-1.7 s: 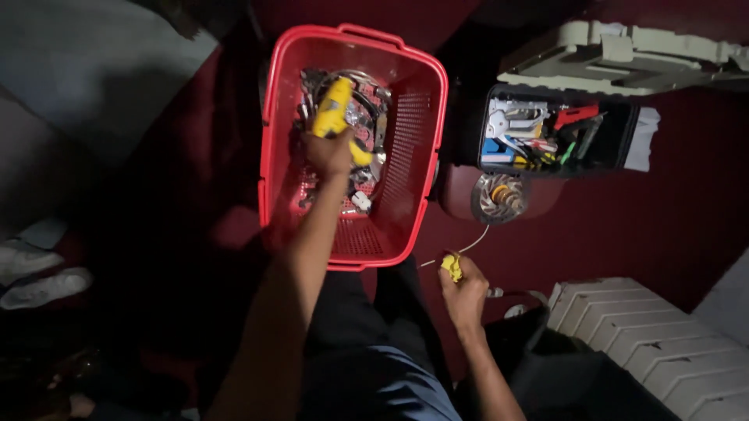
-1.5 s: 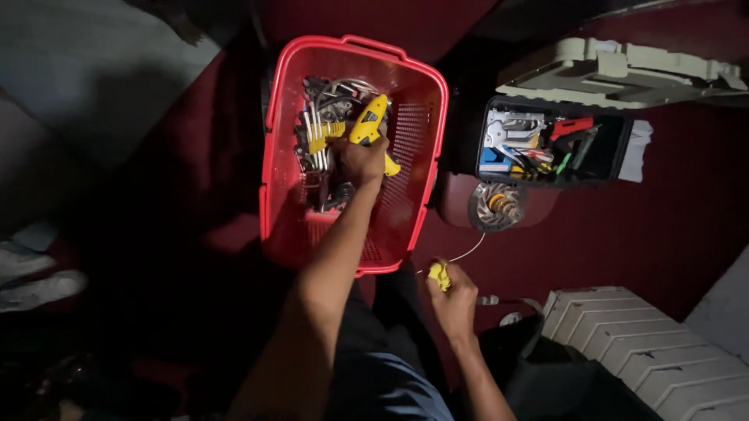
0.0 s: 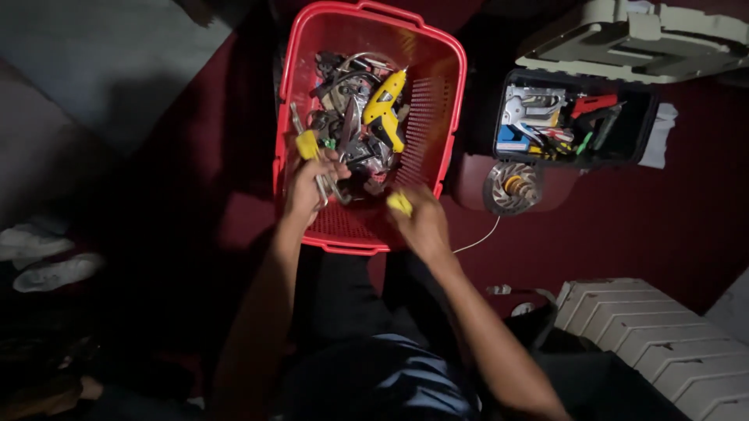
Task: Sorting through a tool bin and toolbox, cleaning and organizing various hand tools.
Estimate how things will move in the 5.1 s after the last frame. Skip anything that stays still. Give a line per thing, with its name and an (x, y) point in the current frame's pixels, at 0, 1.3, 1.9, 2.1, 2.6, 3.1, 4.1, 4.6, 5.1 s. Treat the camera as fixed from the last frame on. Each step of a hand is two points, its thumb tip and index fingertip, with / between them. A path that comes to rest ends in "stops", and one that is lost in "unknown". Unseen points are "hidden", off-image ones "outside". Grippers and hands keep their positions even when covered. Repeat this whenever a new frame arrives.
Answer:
yellow cloth: (399, 203) (362, 146) (379, 106) (380, 112) (383, 130) (430, 231) (460, 368) (474, 350) (463, 370)
hex key set in yellow holder: (308, 147) (300, 187) (307, 186) (314, 193) (282, 186) (323, 225) (400, 356) (387, 341) (380, 352)
thin silver hex key: hidden hidden hidden hidden hidden (415, 170) (509, 332) (488, 314) (481, 339)
left hand: (325, 163)/(332, 153) (312, 212)/(324, 189) (283, 201)/(326, 177) (280, 206)/(328, 178) (292, 189)/(305, 171) (301, 219)/(333, 201) (389, 345)/(418, 331) (387, 340)/(392, 308) (386, 349)/(375, 312)
right hand: (392, 209)/(396, 189) (356, 143)/(364, 147) (392, 112)/(392, 121) (388, 119)/(397, 119) (370, 127)/(380, 139) (428, 217)/(425, 209) (450, 352)/(442, 355) (456, 342)/(445, 329) (441, 371)/(436, 347)

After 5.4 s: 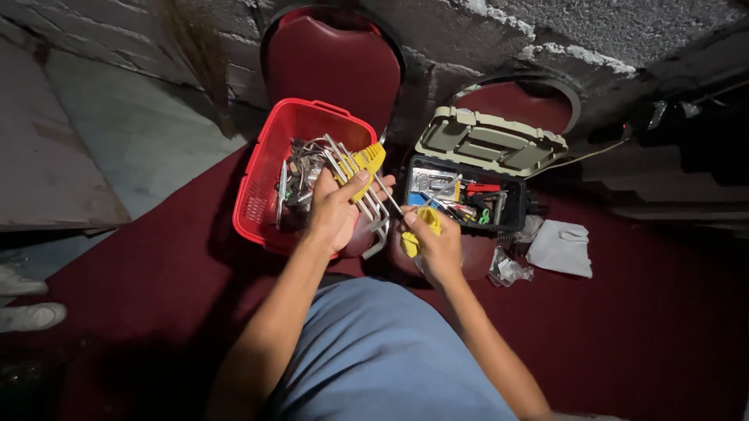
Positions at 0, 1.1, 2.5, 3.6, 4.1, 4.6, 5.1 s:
yellow cloth: (419, 230) (388, 218) (374, 232) (372, 232) (380, 234) stops
hex key set in yellow holder: (359, 172) (362, 182) (351, 197) (345, 196) (336, 177) (336, 173) (348, 181)
thin silver hex key: (390, 196) (376, 196) (361, 211) (358, 212) (384, 192) stops
left hand: (365, 174)/(359, 154) (368, 187)/(363, 160) (349, 196)/(351, 181) (343, 195)/(344, 180) (331, 181)/(331, 164) (335, 175)/(329, 162) (332, 177)/(338, 166)
right hand: (408, 217)/(403, 211) (368, 215)/(370, 216) (352, 229)/(354, 232) (351, 232)/(359, 237) (360, 227)/(365, 237) (365, 223)/(364, 228) (363, 218)/(363, 225)

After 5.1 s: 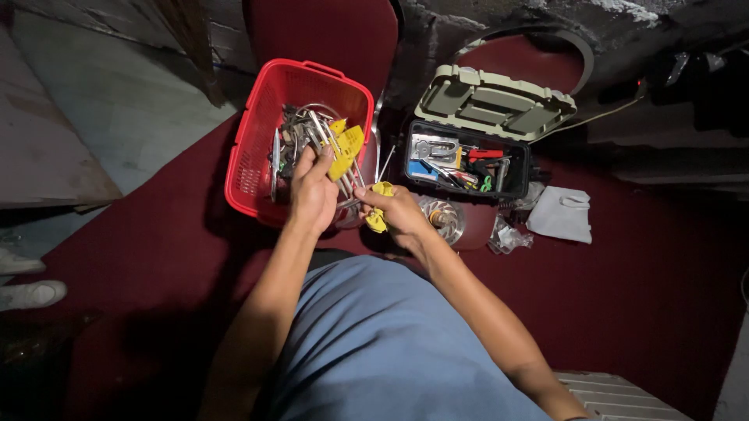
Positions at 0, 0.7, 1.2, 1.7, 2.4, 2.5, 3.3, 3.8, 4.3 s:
yellow cloth: (378, 207) (398, 201) (411, 200) (423, 195) (424, 193) (426, 192) (447, 168) (450, 173) (457, 201)
hex key set in yellow holder: (343, 152) (325, 145) (318, 147) (332, 149) (330, 153) (333, 154) (353, 131) (353, 131) (359, 131)
thin silver hex key: (385, 165) (415, 159) (432, 158) (450, 158) (456, 147) (457, 146) (472, 132) (471, 134) (494, 162)
medium silver hex key: (357, 173) (378, 162) (408, 154) (428, 145) (424, 142) (426, 141) (448, 122) (447, 126) (464, 151)
large silver hex key: hidden hidden hidden hidden hidden hidden (394, 143) (395, 145) (402, 163)
left hand: (326, 148)/(332, 135) (286, 126)/(330, 124) (310, 128)/(329, 122) (363, 174)/(344, 131) (363, 174)/(341, 130) (357, 168)/(343, 132) (342, 138)/(362, 123) (353, 133)/(363, 119) (355, 127)/(360, 117)
right hand: (360, 191)/(361, 198) (379, 189)/(376, 190) (398, 180)/(390, 180) (417, 172)/(412, 175) (412, 170)/(407, 175) (414, 169)/(409, 175) (440, 142)/(436, 151) (438, 151)/(434, 156) (439, 183)/(437, 182)

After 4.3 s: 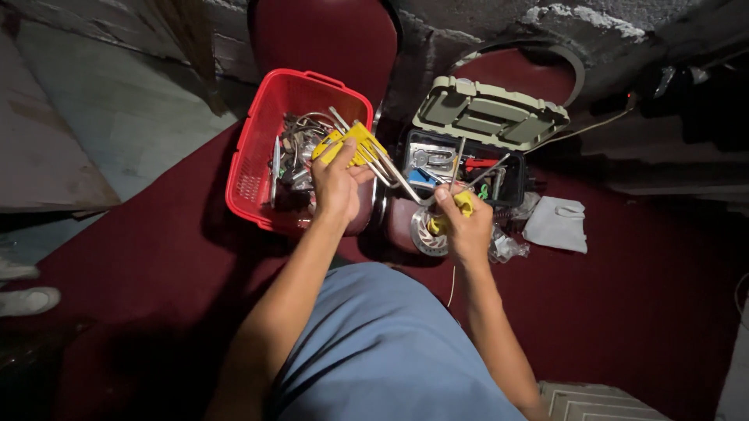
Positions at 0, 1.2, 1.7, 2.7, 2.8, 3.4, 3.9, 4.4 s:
yellow cloth: (452, 212) (515, 257) (504, 247) (472, 210) (470, 207) (465, 196) (473, 208) (467, 206)
hex key set in yellow holder: (355, 145) (354, 137) (361, 138) (389, 137) (392, 139) (394, 141) (388, 143) (397, 149)
thin silver hex key: (487, 172) (549, 217) (528, 205) (511, 176) (509, 171) (497, 160) (520, 173) (500, 165)
medium silver hex key: (458, 163) (534, 207) (517, 198) (493, 165) (490, 160) (480, 147) (490, 157) (467, 158)
large silver hex key: (397, 175) (458, 210) (442, 205) (422, 157) (418, 146) (415, 138) (407, 137) (401, 125)
left hand: (350, 141)/(355, 132) (357, 135)/(366, 131) (351, 131)/(377, 127) (401, 141)/(412, 134) (404, 144)/(414, 137) (424, 164)/(428, 151) (414, 164)/(424, 156) (423, 175)/(426, 163)
right hand: (434, 194)/(431, 193) (513, 236)/(504, 235) (505, 230)/(492, 231) (475, 186)/(465, 190) (472, 182)/(463, 186) (467, 169)/(454, 175) (472, 184)/(459, 180) (476, 177)/(450, 178)

